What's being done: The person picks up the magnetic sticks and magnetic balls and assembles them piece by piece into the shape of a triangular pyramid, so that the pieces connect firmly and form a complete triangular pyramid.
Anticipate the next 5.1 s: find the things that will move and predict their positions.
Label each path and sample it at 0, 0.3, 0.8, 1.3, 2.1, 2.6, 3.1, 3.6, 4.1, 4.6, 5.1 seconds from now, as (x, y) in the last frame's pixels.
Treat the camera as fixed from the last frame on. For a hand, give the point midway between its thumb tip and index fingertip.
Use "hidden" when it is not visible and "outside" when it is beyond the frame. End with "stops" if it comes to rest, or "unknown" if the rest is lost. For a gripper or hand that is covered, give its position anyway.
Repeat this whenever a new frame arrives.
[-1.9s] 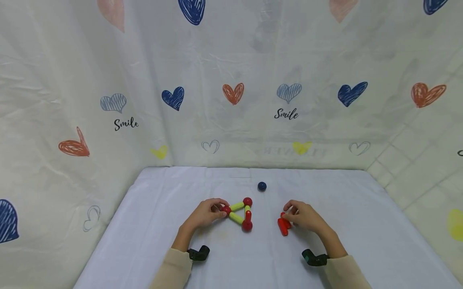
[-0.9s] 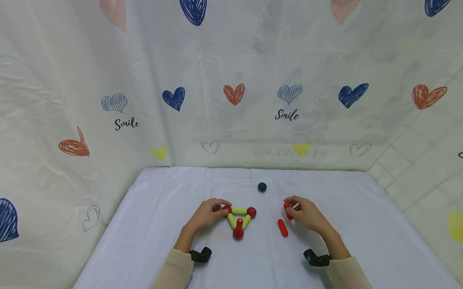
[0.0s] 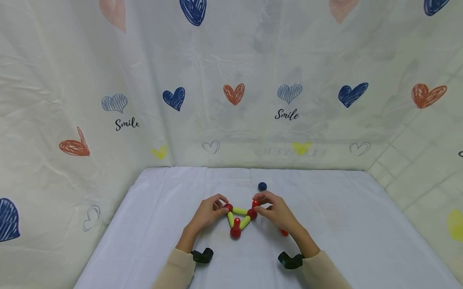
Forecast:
red magnetic stick: (255, 206) (254, 207) (253, 210) (252, 212) (249, 215) (247, 215) (242, 213) (243, 214) (241, 221) (238, 227) (239, 228)
red magnetic stick: (284, 231) (284, 231) (284, 231) (284, 231) (284, 231) (284, 231) (284, 231) (279, 220) (269, 213) (258, 208) (252, 209)
left hand: (234, 207) (234, 208) (235, 205) (235, 217) (233, 216) (231, 213) (229, 209) (229, 209) (231, 210) (233, 212) (235, 213)
right hand: (260, 205) (258, 207) (256, 211) (255, 214) (252, 218) (273, 209) (284, 220) (280, 218) (273, 211) (262, 208) (258, 208)

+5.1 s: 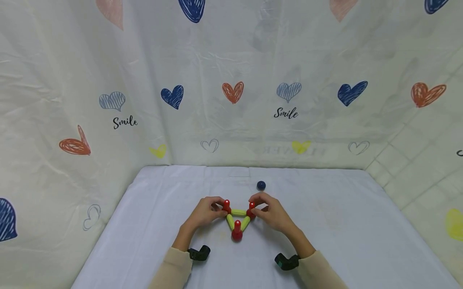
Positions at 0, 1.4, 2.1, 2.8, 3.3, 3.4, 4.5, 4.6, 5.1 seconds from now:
triangle base of yellow sticks and red balls: (238, 220) (238, 220) (238, 220) (239, 215) (239, 215) (239, 215) (240, 210) stops
red magnetic stick: (237, 226) (237, 226) (236, 227) (232, 217) (232, 215) (233, 214) (232, 207) stops
right hand: (257, 206) (253, 211) (255, 214) stops

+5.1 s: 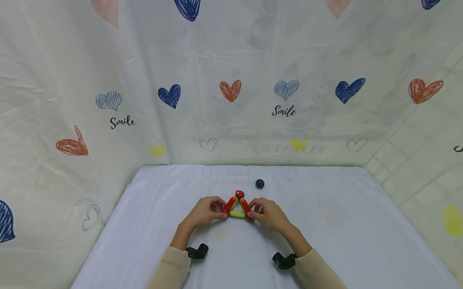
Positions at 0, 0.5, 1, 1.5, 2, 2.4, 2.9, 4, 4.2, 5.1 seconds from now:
blue magnetic ball: (260, 184) (260, 184) (260, 184) (255, 183) (253, 185) (245, 188) (241, 195) stops
right hand: (254, 213) (266, 202) (267, 183) (262, 184) (259, 185) (251, 188) (246, 196) (243, 195) (243, 195) (249, 197)

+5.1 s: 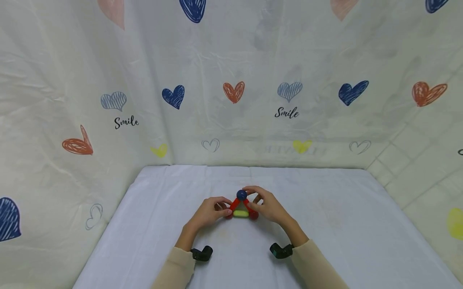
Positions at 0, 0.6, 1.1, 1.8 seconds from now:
right hand: (252, 198) (258, 213) stops

